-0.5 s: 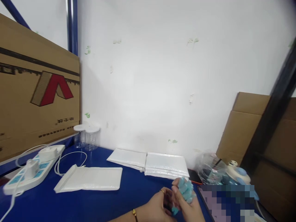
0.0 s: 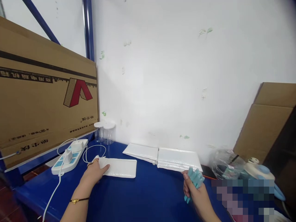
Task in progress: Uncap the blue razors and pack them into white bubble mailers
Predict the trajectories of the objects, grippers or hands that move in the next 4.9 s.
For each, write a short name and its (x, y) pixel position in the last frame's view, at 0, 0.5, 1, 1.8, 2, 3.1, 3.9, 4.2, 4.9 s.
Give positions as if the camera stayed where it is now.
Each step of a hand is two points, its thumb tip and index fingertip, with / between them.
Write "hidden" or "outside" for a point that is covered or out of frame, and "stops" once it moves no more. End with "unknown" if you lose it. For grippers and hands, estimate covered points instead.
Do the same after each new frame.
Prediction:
bunch of blue razors: (194, 182) (191, 174) (183, 153) (198, 153) (221, 157) (193, 150) hidden hidden hidden
white bubble mailer: (116, 168) (132, 169) (172, 146) (166, 157) (170, 163) (170, 162) (169, 166) (172, 170) (180, 154)
left hand: (109, 164)/(100, 160) (119, 160)/(118, 154) (175, 163)/(161, 129) (157, 164)/(159, 148) (161, 171)/(166, 154) (171, 176)/(163, 154) (169, 178)/(168, 151) (172, 181)/(174, 158) (150, 159)/(149, 159)
right hand: (183, 177)/(182, 176) (179, 173)/(178, 169) (174, 152)/(177, 158) (186, 151)/(182, 149) (209, 144)/(205, 153) (174, 147)/(173, 143) (180, 168)/(169, 156) (182, 163)/(179, 163) (197, 148)/(201, 148)

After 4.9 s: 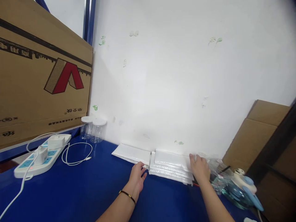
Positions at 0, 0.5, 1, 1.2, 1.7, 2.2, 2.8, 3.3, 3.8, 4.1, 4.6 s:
white bubble mailer: (132, 154) (132, 152) (151, 178) (156, 179) (151, 171) (139, 154) (107, 168) (106, 174) stops
blue razor: hidden hidden hidden hidden hidden hidden (145, 199) (150, 193) (155, 177) (166, 190) (156, 183)
left hand: (143, 164)/(141, 163) (130, 156)/(131, 159) (142, 158)/(141, 154) (148, 160)/(148, 154) (144, 150)/(143, 146) (142, 138)/(135, 128) (126, 186)/(132, 159) (148, 195)/(147, 193) (155, 178)/(153, 181) (167, 193)/(169, 191) (157, 185)/(161, 180)
right hand: (191, 155)/(194, 156) (143, 158)/(138, 157) (167, 211)/(164, 180) outside/(169, 180) (159, 204)/(158, 186) (160, 201)/(156, 185) (164, 208)/(158, 189) (168, 221)/(159, 198) outside/(158, 200) (171, 191)/(168, 196) (180, 189)/(180, 190)

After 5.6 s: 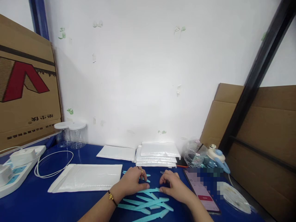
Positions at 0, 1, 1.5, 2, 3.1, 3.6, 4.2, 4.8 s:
blue razor: hidden (148, 189) (140, 174) (137, 173) hidden hidden hidden hidden
blue razor: hidden hidden (151, 202) (151, 194) hidden hidden hidden hidden
blue razor: hidden hidden (155, 202) (155, 202) (144, 178) hidden hidden hidden
blue razor: hidden (142, 203) (142, 203) (142, 203) (142, 203) (147, 197) (143, 184) hidden
blue razor: (132, 208) (132, 208) (132, 208) (132, 208) (132, 208) (132, 208) (132, 208) (145, 186)
left hand: (148, 188)/(145, 181) (142, 186)/(143, 178) (139, 176)/(139, 173) (149, 197)/(147, 195) (139, 178)/(138, 179) (143, 201)/(142, 197) (139, 199)/(139, 183) (142, 188)/(140, 187)
right hand: (162, 188)/(162, 185) (157, 186)/(158, 186) (164, 178)/(165, 179) (162, 196)/(162, 194) (166, 181)/(166, 183) (159, 204)/(158, 195) (163, 180)/(163, 181) (155, 187)/(158, 193)

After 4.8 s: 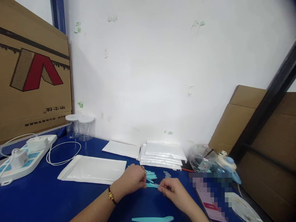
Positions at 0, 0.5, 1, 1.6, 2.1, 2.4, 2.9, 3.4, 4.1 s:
blue razor: (153, 219) (154, 220) (154, 197) (147, 186) (147, 177) (148, 184) (151, 197) (153, 203) (149, 202)
clear razor cap: hidden hidden hidden (163, 196) (164, 202) (164, 205) (167, 201) (162, 204) (163, 204)
left hand: (146, 186)/(144, 185) outside/(150, 208) (151, 198)/(150, 199) (141, 187)/(141, 188) (148, 182)/(145, 185) (146, 184)/(145, 191) (145, 200)/(147, 199) (149, 208)/(150, 205) (144, 184)/(144, 184)
right hand: (160, 187)/(162, 194) outside/(168, 211) (167, 203)/(167, 203) (173, 188)/(171, 186) (169, 207)/(166, 202) (171, 212)/(165, 205) (172, 204)/(170, 204) (167, 208)/(165, 207) (170, 194)/(169, 193)

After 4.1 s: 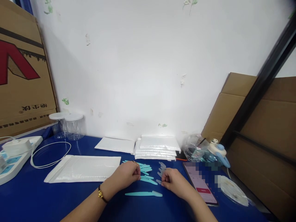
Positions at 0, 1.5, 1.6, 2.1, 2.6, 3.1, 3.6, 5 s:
blue razor: (143, 179) (143, 188) stops
blue razor: hidden hidden hidden hidden hidden (141, 169) (143, 177) (143, 180)
clear razor cap: (159, 182) (155, 190) stops
clear razor cap: hidden (160, 180) (160, 183) (159, 185) (156, 185) stops
clear razor cap: hidden hidden hidden hidden hidden (162, 176) (158, 179) (154, 179)
left hand: (138, 178)/(138, 178) (140, 182)/(140, 182) (140, 182)/(140, 181) (137, 184)/(137, 182) (140, 179)/(140, 176) (137, 168)/(137, 171) (138, 175)/(139, 178) (134, 170)/(137, 169)
right hand: (164, 184)/(164, 184) (165, 180)/(164, 184) (164, 183)/(163, 186) (164, 188)/(164, 187) (161, 181)/(161, 182) (165, 178)/(164, 178) (161, 181)/(160, 181) (161, 171)/(161, 174)

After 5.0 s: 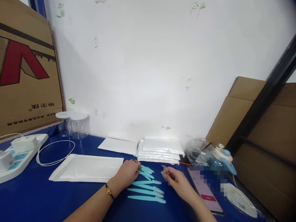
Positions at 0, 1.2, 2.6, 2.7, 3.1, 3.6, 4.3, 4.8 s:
blue razor: hidden hidden hidden hidden (143, 171) (145, 166) (149, 178) (145, 177)
clear razor cap: hidden hidden hidden hidden (164, 177) (161, 169) (155, 178) (155, 174)
left hand: (137, 172)/(140, 171) (139, 173)/(141, 172) (140, 174)/(142, 172) (138, 171)/(140, 169) (140, 169)/(139, 172) (147, 166)/(143, 171) (151, 178)/(147, 182) (140, 173)/(139, 173)
right hand: (165, 174)/(165, 178) (169, 174)/(168, 177) (172, 172)/(170, 174) (174, 171)/(172, 173) (169, 178)/(167, 178) (165, 170)/(165, 173) (161, 179)/(159, 183) (170, 172)/(167, 171)

